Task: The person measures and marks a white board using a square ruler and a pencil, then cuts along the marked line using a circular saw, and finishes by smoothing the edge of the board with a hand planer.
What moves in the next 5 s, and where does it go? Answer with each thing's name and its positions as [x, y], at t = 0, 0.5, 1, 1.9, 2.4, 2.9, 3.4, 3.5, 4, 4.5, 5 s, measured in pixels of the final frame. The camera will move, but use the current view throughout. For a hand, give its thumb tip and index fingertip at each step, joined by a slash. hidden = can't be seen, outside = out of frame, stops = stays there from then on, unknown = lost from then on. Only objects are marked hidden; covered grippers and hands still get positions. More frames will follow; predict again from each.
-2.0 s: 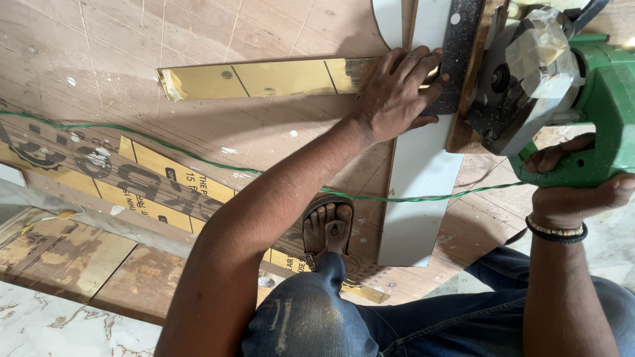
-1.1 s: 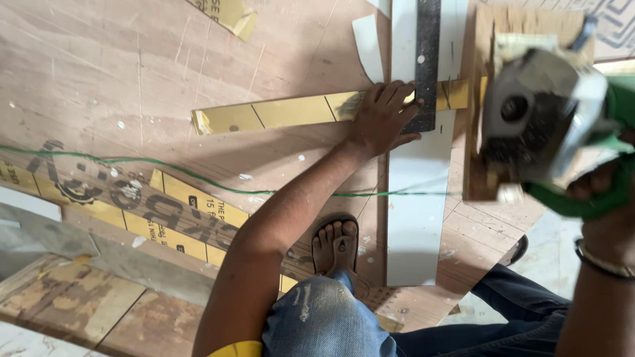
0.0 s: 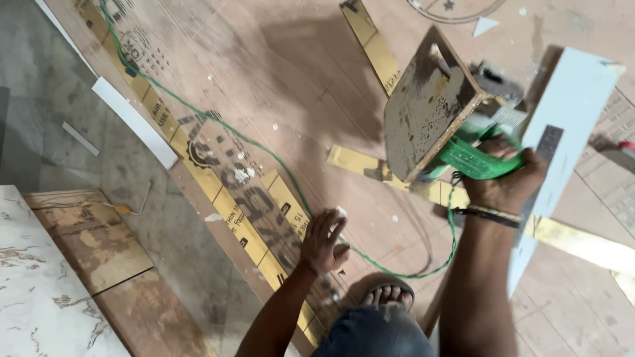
green circular saw: [451, 114] [428, 96] [436, 98] stops
short gold laminate strip: [422, 185] [422, 185] [422, 185] [422, 185] [422, 185] [422, 185] [422, 183] [424, 186] [450, 186] [446, 186] [462, 200]
long gold laminate strip: [590, 248] [590, 248] [590, 248] outside [362, 218] [308, 228] [299, 219] stops
black metal square ruler: [546, 149] [546, 149] [546, 149] [546, 149] [546, 149] [564, 237] [624, 316] [627, 314] outside stops
hand plane with red knobs: [623, 157] [623, 157] hidden hidden hidden hidden hidden hidden hidden hidden [542, 263]
left hand: [348, 244]/[344, 216] [347, 251]/[343, 221] [347, 258]/[344, 229] outside/[481, 319] [269, 243]/[267, 232] [417, 244]/[424, 234] [487, 222]/[487, 199] [493, 220]/[487, 199] [543, 226]/[534, 215] [539, 228]/[527, 215] [551, 210]/[554, 187]
right hand: [530, 147]/[517, 144] [439, 161]/[422, 151] [445, 217]/[432, 208] outside/[510, 333] [483, 298]/[488, 288] [472, 257]/[497, 236] [522, 322]/[541, 307] [534, 322]/[556, 306] unknown

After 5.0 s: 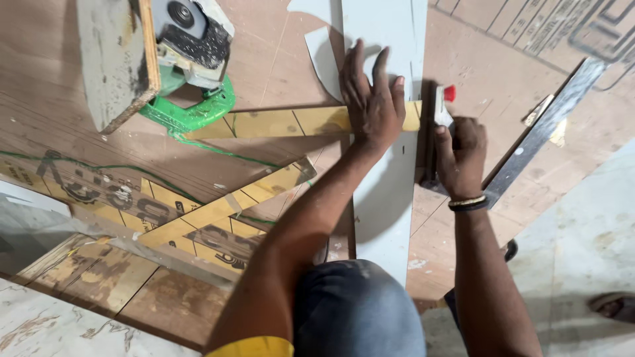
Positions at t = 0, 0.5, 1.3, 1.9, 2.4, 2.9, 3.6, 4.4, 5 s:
short gold laminate strip: [303, 122] [303, 120] [307, 109] [290, 123] [285, 115] [292, 114] [293, 104] [295, 102] [292, 114]
black metal square ruler: [521, 157] [521, 157] [521, 157] [521, 157] [521, 157] [507, 140] outside outside outside
hand plane with red knobs: [437, 134] [428, 131] [434, 124] [424, 91] [423, 82] [438, 93] [438, 93] [433, 110] [426, 134]
left hand: [401, 79]/[387, 52] [402, 76]/[387, 43] [408, 57]/[378, 26] [402, 72]/[377, 39] [404, 73]/[385, 38] [408, 73]/[395, 38] [410, 68]/[396, 28] stops
right hand: [441, 126]/[447, 119] [450, 120]/[438, 126] [458, 109]/[447, 118] [450, 86]/[440, 111] [451, 76]/[443, 97] [474, 138]/[519, 139] outside [458, 112]/[443, 130] [455, 104]/[446, 123]

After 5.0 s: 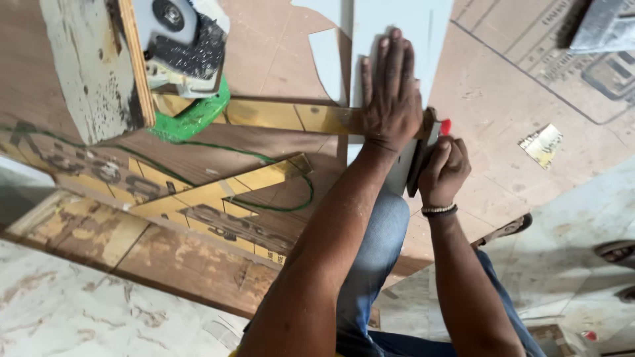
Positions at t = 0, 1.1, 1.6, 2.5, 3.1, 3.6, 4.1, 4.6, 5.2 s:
short gold laminate strip: [294, 116] [294, 115] [296, 113] [276, 135] [272, 150] [272, 150] [270, 143] [294, 164] [295, 171]
hand plane with red knobs: [425, 149] [431, 125] [429, 145] [410, 169] [407, 188] [408, 178] [414, 176] [428, 150] [411, 184]
left hand: [418, 73]/[409, 33] [409, 77]/[417, 37] [421, 74]/[427, 35] [347, 121]/[330, 110] [336, 139]/[326, 129] [342, 149]/[327, 137] [343, 137]/[323, 133] [341, 137]/[331, 139] [325, 134]/[326, 137]
right hand: [455, 118]/[444, 132] [459, 96]/[448, 113] [452, 139]/[439, 151] [420, 154]/[418, 145] [420, 171]/[415, 161] [419, 165]/[414, 156] [428, 160]/[423, 159] [439, 145]/[429, 145] [425, 161]/[424, 159]

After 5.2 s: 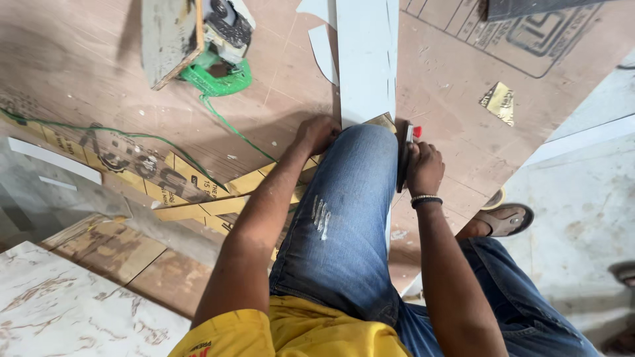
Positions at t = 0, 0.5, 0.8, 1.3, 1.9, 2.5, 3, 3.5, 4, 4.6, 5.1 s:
short gold laminate strip: [310, 164] [302, 124] [322, 116] [342, 105] [327, 111] [314, 108] [315, 114] [312, 107] [308, 110] [307, 116] [305, 115]
hand plane with red knobs: [405, 155] [414, 152] [417, 150] [426, 136] [421, 127] [409, 115] [415, 100] [413, 117] [409, 128] [410, 108] [409, 97]
left hand: [335, 132]/[336, 135] [357, 129]/[341, 115] [386, 107]/[367, 85] [398, 79]/[365, 67] [391, 81]/[359, 72] [395, 78]/[361, 63] [398, 83]/[365, 67] [397, 81]/[363, 64] [394, 85]/[363, 69] [396, 87]/[368, 67] [396, 87]/[368, 65]
right hand: [414, 139]/[415, 142] [423, 143]/[421, 146] [431, 139]/[427, 138] [437, 133]/[435, 128] [436, 120]/[429, 126] [423, 99]/[416, 109] [432, 88]/[427, 103] [426, 92]/[423, 107] [420, 97]/[419, 111] [426, 85]/[423, 102] [424, 78]/[422, 93]

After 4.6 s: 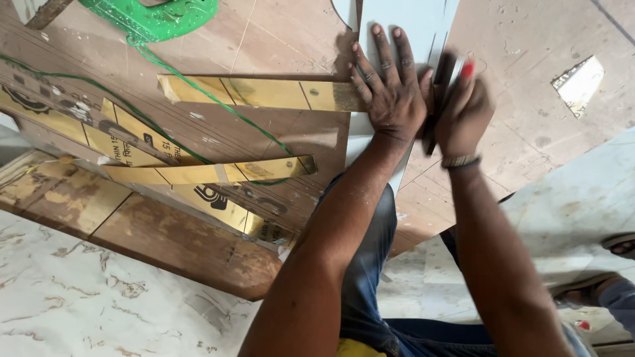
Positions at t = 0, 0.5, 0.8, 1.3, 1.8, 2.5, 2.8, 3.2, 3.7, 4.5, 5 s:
hand plane with red knobs: [442, 99] [444, 85] [434, 122] [432, 122] [436, 123] [432, 124] [436, 122] [435, 119] [441, 105] [449, 83] [439, 116]
left hand: [428, 68]/[395, 33] [428, 66]/[396, 29] [432, 64]/[401, 25] [431, 68]/[402, 30] [434, 69]/[405, 28] [422, 108]/[429, 84] [426, 118]/[431, 83] [425, 116]/[431, 86] [423, 117]/[422, 100] [425, 115]/[421, 102] [422, 112]/[429, 97]
right hand: [473, 72]/[460, 91] [474, 62]/[462, 80] [463, 80]/[451, 98] [463, 74]/[451, 92] [458, 107]/[448, 126] [459, 105]/[449, 125] [461, 102]/[450, 123] [460, 108]/[449, 126] [475, 70]/[461, 89] [479, 66]/[466, 83] [462, 107]/[448, 118]

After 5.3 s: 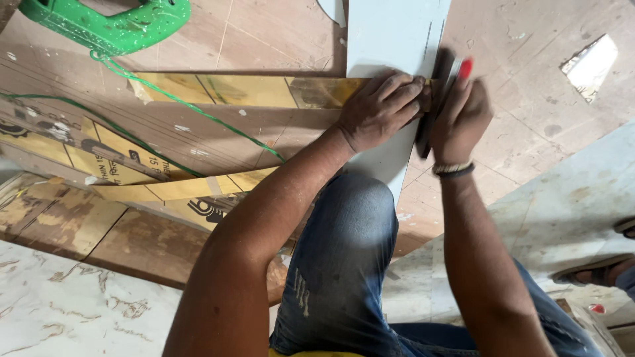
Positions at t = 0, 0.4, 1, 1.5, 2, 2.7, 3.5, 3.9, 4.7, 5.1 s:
short gold laminate strip: [281, 92] [283, 88] [287, 91] [283, 81] [284, 92] [289, 109] [281, 93] [278, 88] [284, 91] [282, 80]
hand plane with red knobs: [438, 101] [435, 104] [442, 95] [435, 110] [433, 107] [426, 111] [425, 126] [429, 101] [447, 78] [456, 52]
left hand: [416, 109]/[418, 99] [413, 109]/[418, 101] [416, 110]/[419, 100] [420, 107]/[418, 98] [414, 112]/[415, 103] [411, 107]/[418, 93] [414, 116]/[419, 84] [412, 113]/[411, 97] [413, 114]/[411, 105] [415, 112]/[418, 100]
right hand: [471, 71]/[453, 92] [462, 86]/[448, 107] [472, 62]/[457, 81] [469, 68]/[455, 88] [462, 78]/[448, 98] [452, 85]/[440, 106] [453, 89]/[441, 112] [460, 69]/[442, 85] [472, 69]/[453, 84] [487, 33]/[467, 61]

